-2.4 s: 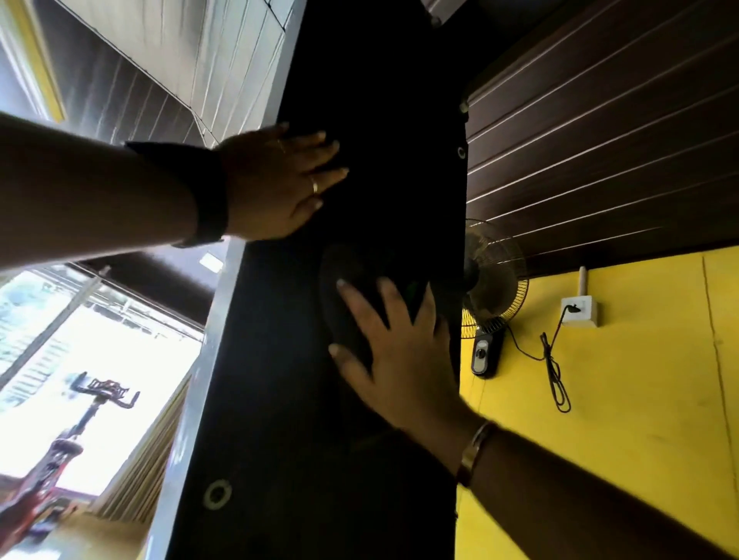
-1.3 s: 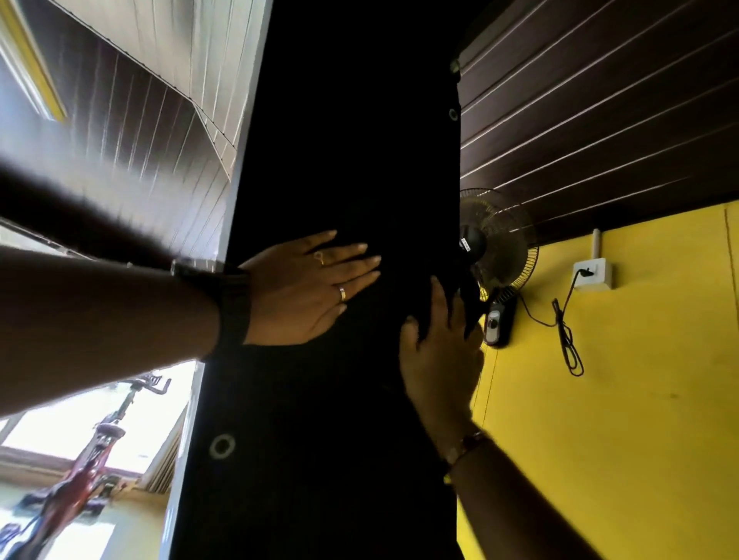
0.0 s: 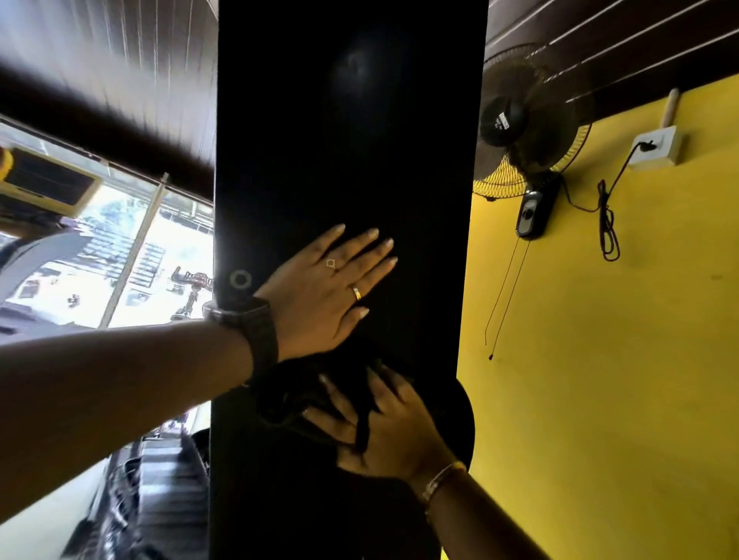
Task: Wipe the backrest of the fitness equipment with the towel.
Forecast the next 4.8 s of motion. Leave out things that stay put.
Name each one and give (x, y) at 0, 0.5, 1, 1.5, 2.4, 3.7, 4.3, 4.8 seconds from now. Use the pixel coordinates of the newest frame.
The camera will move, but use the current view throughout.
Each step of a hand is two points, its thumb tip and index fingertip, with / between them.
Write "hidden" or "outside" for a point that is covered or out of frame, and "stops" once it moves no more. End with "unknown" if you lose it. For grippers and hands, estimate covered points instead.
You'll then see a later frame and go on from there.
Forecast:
dark grey towel: (318, 393) (385, 420) (293, 450) (331, 542) (451, 512) outside outside outside
left hand: (365, 304)/(389, 253) (367, 327)/(385, 273) (364, 329)/(386, 277) (354, 404)/(375, 348) (348, 408)/(363, 357) (334, 458)/(347, 405) (326, 476)/(340, 420) outside
right hand: (322, 438)/(308, 385) (350, 431)/(384, 398) (269, 511)/(277, 440) outside (398, 510)/(428, 473) outside outside outside

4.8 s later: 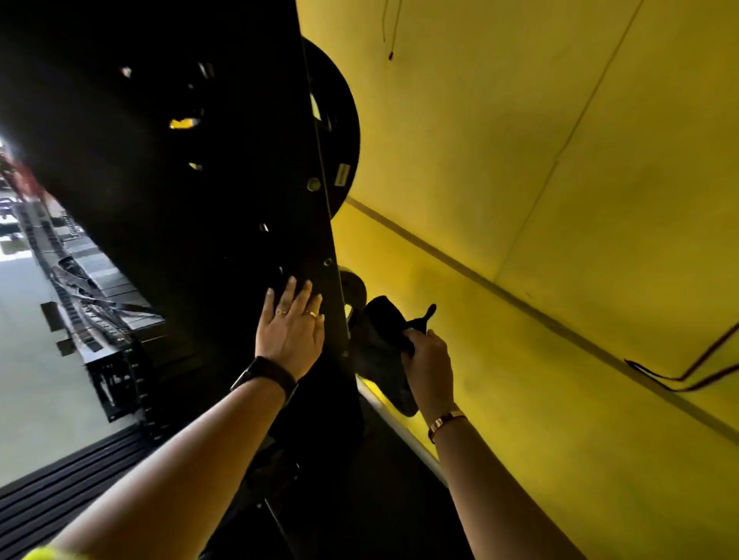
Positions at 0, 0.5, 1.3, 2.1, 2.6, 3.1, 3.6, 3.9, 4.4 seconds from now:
dark grey towel: (383, 349) (447, 386) (426, 335) (400, 299) (412, 275) (426, 274) (411, 282) (421, 301) (413, 238)
left hand: (321, 311)/(319, 285) (422, 340)/(421, 324) (411, 302)/(410, 292) (391, 265)/(389, 255) (400, 256)/(394, 251) (412, 250)/(397, 254) (393, 244)/(377, 235) (400, 235)/(379, 220) (402, 170)/(379, 149)
right hand: (407, 352)/(401, 331) (477, 372)/(465, 361) (447, 321)/(439, 314) (415, 283)/(410, 278) (422, 261)/(414, 256) (430, 259)/(418, 254) (412, 260)/(405, 262) (414, 287)/(410, 280) (410, 186)/(401, 190)

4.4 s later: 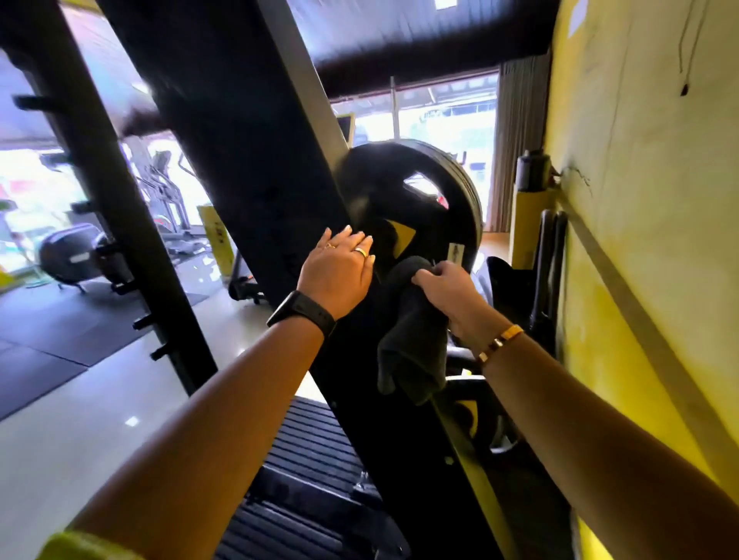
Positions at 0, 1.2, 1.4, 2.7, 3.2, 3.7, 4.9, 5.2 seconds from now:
dark grey towel: (411, 333) (342, 31) (307, 30) outside (282, 21) (278, 13) (322, 123) (323, 122)
left hand: (368, 252)/(366, 231) outside outside outside outside outside (302, 50)/(301, 49) (310, 65)/(307, 71)
right hand: (415, 272)/(421, 276) outside outside outside (270, 19)/outside outside (315, 166)/(316, 121) (312, 141)/(320, 110)

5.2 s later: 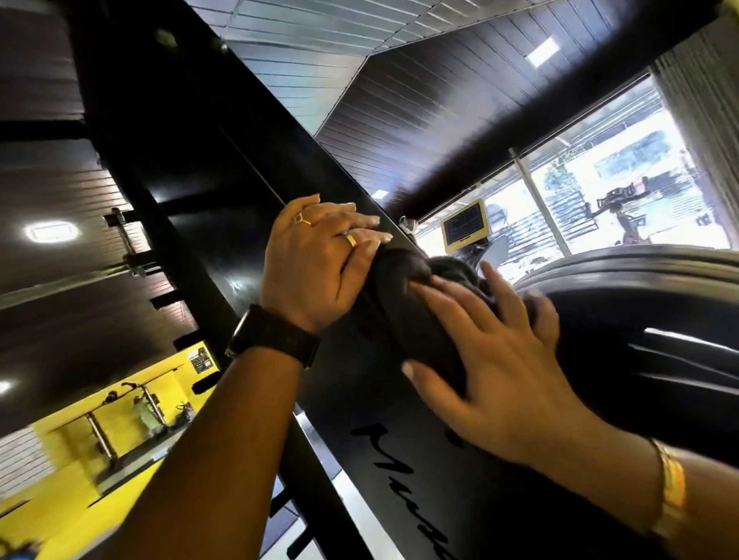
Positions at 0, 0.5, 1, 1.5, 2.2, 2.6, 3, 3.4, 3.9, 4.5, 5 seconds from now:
dark grey towel: (418, 314) (460, 371) (474, 357) (531, 438) (532, 431) outside (637, 541) outside outside outside outside
left hand: (371, 231)/(378, 232) (391, 257)/(397, 255) (418, 299)/(427, 286) (447, 346)/(450, 327) (436, 339)/(444, 329) (478, 367)/(475, 358) (580, 462)/(559, 437) (568, 459)/(555, 434) (592, 484)/(572, 463) (644, 544)/(616, 508) outside/(623, 516)
right hand: (403, 365)/(410, 289) (468, 429)/(457, 350) (465, 396)/(466, 318) (536, 496)/(533, 415) (522, 463)/(520, 375) outside/(628, 510) (633, 558)/(630, 473) outside outside/(657, 539) outside outside

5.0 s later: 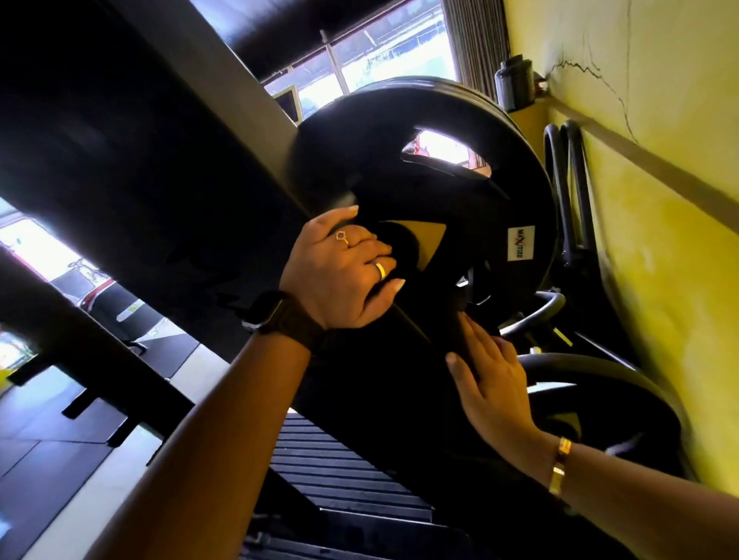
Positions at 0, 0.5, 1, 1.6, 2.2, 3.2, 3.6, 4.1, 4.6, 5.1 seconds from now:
dark grey towel: (450, 341) (490, 376) (511, 402) (517, 422) (505, 416) (552, 442) (555, 443) (563, 457) (571, 471) (591, 473)
left hand: (402, 267)/(389, 256) (453, 332)/(431, 306) (494, 361)/(476, 354) (494, 366)/(476, 367) (493, 370)/(476, 369) (515, 409)/(500, 361) (530, 419)/(514, 369) (542, 429)/(522, 381) (559, 455)/(542, 408) (569, 468)/(554, 420)
right hand: (451, 353)/(457, 307) (499, 377)/(502, 341) (519, 401)/(515, 372) (519, 430)/(526, 395) (510, 413)/(510, 376) (551, 433)/(548, 420) (548, 448)/(556, 428) (564, 453)/(572, 435) (576, 478)/(584, 460) (582, 470)/(583, 465)

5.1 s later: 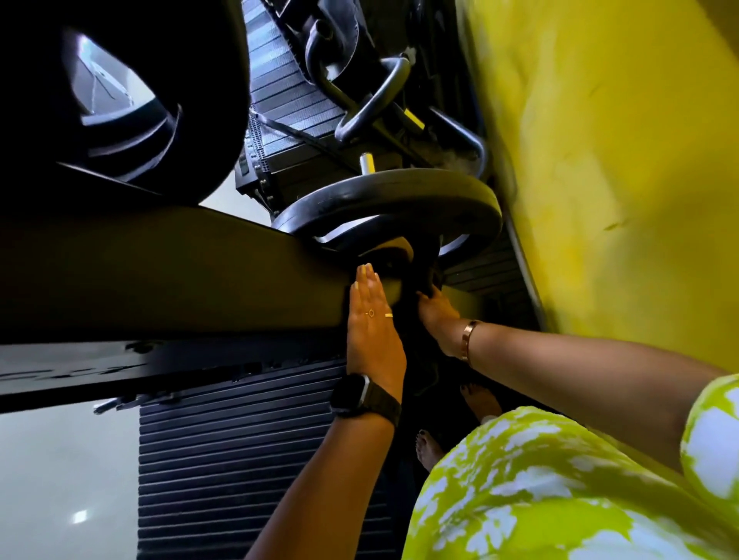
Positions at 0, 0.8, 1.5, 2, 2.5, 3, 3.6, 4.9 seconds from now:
dark grey towel: (423, 286) (435, 306) (454, 304) (463, 300) (471, 300) (477, 297) (468, 297) hidden
left hand: (391, 311)/(368, 270) (410, 314)/(389, 273) (433, 329)/(432, 292) (440, 327)/(440, 293) (452, 331)/(443, 292) (462, 334)/(453, 294) (442, 330)/(435, 294) unknown
right hand: (413, 289)/(417, 278) (436, 300)/(440, 285) (454, 303)/(455, 292) (460, 307)/(465, 304) (454, 313)/(469, 307) (470, 302)/(480, 302) (454, 314)/(454, 303) unknown

